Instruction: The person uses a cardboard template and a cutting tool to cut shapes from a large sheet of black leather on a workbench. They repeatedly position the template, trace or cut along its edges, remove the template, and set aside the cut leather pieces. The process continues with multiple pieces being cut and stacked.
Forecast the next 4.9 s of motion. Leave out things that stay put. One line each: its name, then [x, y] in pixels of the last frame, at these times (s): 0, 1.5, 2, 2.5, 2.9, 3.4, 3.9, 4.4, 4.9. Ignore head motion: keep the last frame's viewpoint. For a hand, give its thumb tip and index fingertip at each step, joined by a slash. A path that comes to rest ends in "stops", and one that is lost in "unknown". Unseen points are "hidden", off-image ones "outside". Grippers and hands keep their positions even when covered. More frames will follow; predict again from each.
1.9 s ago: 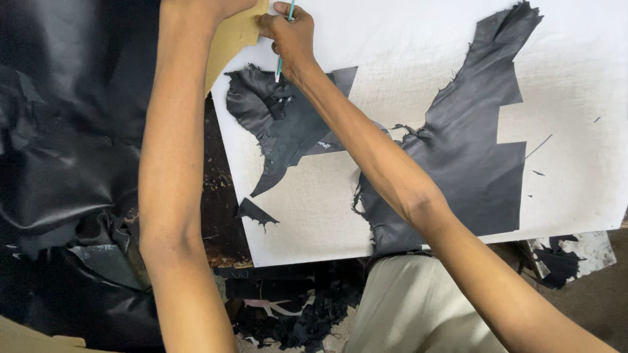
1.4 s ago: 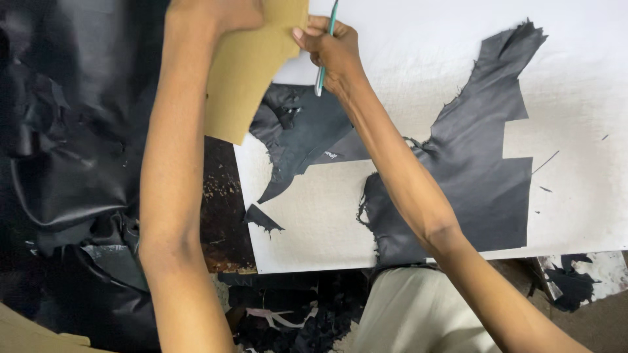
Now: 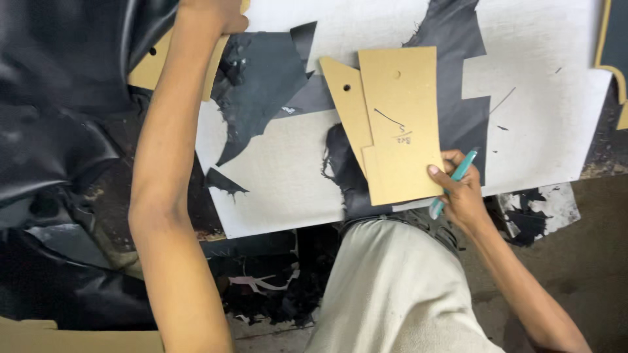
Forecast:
teal cutting knife: [454, 180] [604, 196] [560, 245] [548, 230] [519, 214] [477, 191] [481, 191] [481, 196] [479, 191]
pointed cardboard template: [345, 103] [582, 152] [542, 180] [533, 162] [449, 169] [417, 155] [412, 161] stops
notched cardboard template with writing: [400, 123] hidden hidden hidden [134, 194] [186, 206] stops
large black leather sheet: [446, 108] [392, 154] [372, 149] stops
right hand: [429, 163]/[431, 157] [594, 169]/[596, 175] [558, 220]/[554, 220] [546, 207]/[545, 207] [505, 189]/[500, 191] [465, 185]/[460, 178] [462, 188]/[467, 169] [459, 189]/[466, 171] [459, 187]/[462, 174]

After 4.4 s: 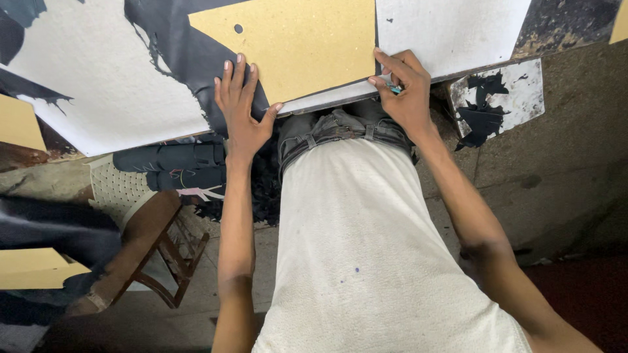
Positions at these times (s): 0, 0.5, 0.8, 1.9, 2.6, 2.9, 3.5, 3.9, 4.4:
teal cutting knife: [392, 86] [394, 81] [410, 35] outside [378, 34] [382, 94] [268, 90] [218, 34] hidden
pointed cardboard template: [304, 44] [304, 46] [311, 36] [317, 41] [289, 49] [288, 48] [327, 30] [306, 38] [312, 37]
left hand: [281, 102]/[253, 66] [280, 103]/[256, 64] [297, 88]/[254, 43] [320, 79]/[286, 21] [346, 75]/[355, 3] [352, 69]/outside outside outside outside
right hand: [369, 79]/[373, 52] [373, 76]/[373, 57] [401, 33]/[398, 4] outside [376, 48]/[379, 33] [381, 98]/[381, 84] [270, 93]/[267, 80] [209, 23]/outside [243, 39]/[232, 20]

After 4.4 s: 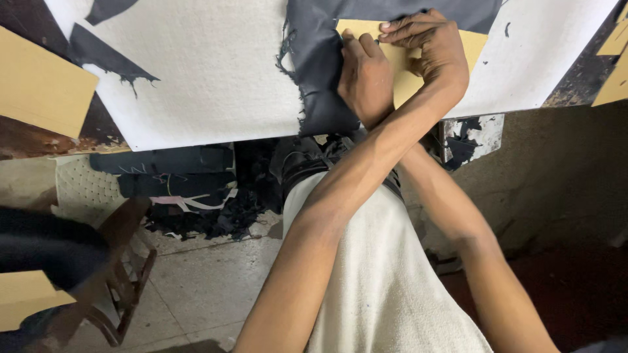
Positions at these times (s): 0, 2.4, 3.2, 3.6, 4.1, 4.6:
teal cutting knife: hidden [467, 93] [425, 63] outside [380, 87] [426, 119]
pointed cardboard template: [410, 64] [410, 65] [5, 62] stops
long black leather offcut: hidden hidden [310, 71] [311, 77] [320, 73] [303, 101]
left hand: [407, 29]/[407, 10] [369, 68]/[399, 14] [121, 24]/[108, 20] outside [299, 8]/[292, 17] [208, 81]/[206, 92]
right hand: [347, 52]/[344, 32] [466, 89]/[462, 83] [423, 65]/[424, 53] outside [360, 101]/[373, 65] [398, 132]/[399, 128]

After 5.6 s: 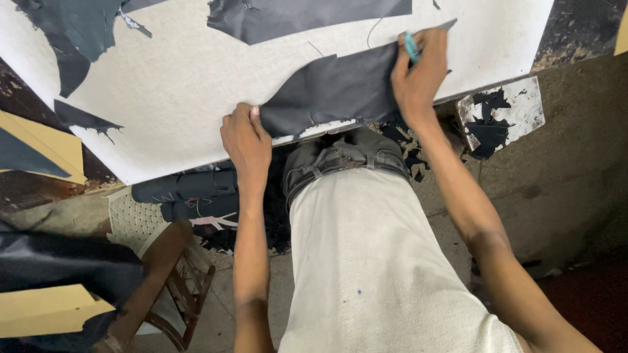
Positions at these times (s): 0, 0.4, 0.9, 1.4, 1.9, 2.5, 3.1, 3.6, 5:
teal cutting knife: [411, 47] [407, 53] [593, 3] outside [535, 60] [412, 103] [412, 98] [341, 68] [390, 102]
rectangular cardboard template: hidden hidden outside outside outside [340, 100] [340, 78] [343, 80] [331, 90]
long black leather offcut: [339, 90] [327, 99] [350, 86] stops
left hand: [258, 110]/[256, 116] [248, 113]/[246, 126] [312, 106]/[296, 85] [311, 106]/[302, 85] [357, 128]/[344, 96] [287, 122]/[277, 87] [295, 118]/[289, 84] [353, 137]/[342, 99] [350, 130]/[363, 80]
right hand: [413, 30]/[418, 44] [407, 40]/[413, 52] outside outside [506, 56]/[506, 56] [387, 97]/[399, 82] [383, 91]/[393, 73] [356, 78]/[342, 56] [391, 112]/[395, 95]

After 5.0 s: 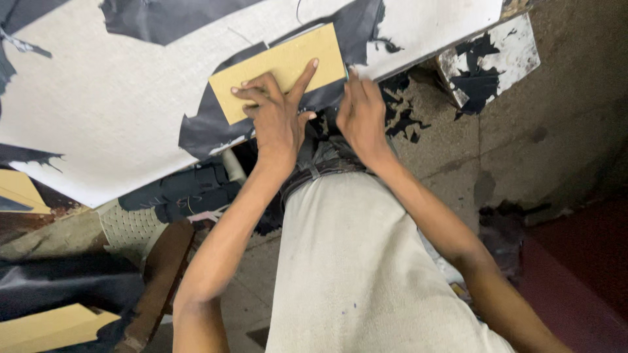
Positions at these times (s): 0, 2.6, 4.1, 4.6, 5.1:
teal cutting knife: [347, 75] [324, 87] [364, 85] outside outside
rectangular cardboard template: [278, 73] [293, 84] [348, 95] outside outside
rectangular cut leather panel: hidden hidden [385, 75] outside outside
left hand: [311, 113]/[310, 56] [284, 56]/[327, 31] [211, 105]/[197, 97] [228, 105]/[212, 102] [290, 67]/[282, 49]
right hand: [350, 86]/[352, 66] [286, 119]/[265, 108] [350, 85]/[357, 70] outside outside

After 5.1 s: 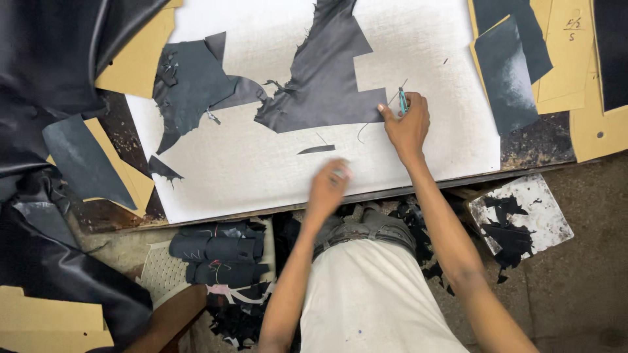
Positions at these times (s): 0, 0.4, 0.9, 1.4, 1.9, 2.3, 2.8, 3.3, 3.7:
teal cutting knife: [402, 101] [405, 129] [456, 143] [419, 191] [401, 147] [400, 148] [417, 148] [417, 147] [412, 147]
large black leather sheet: [324, 83] [336, 95] [348, 164] [296, 207] [305, 156] [306, 156] [301, 158] [313, 155] [327, 156]
thin leather sliver: [317, 149] [334, 150] hidden hidden hidden hidden hidden hidden hidden
left hand: [349, 173]/[347, 162] [340, 164]/[336, 162] [329, 156]/[306, 141] [234, 197]/[231, 189] [304, 163]/[287, 139] [301, 160]/[283, 138] [404, 182]/[403, 146] [307, 167]/[298, 142] [303, 176]/[297, 147]
right hand: [381, 108]/[401, 102] [391, 131]/[403, 138] [426, 150]/[447, 143] [396, 202]/[399, 198] [391, 137]/[399, 152] [394, 132]/[405, 145] [387, 139]/[403, 149] stops

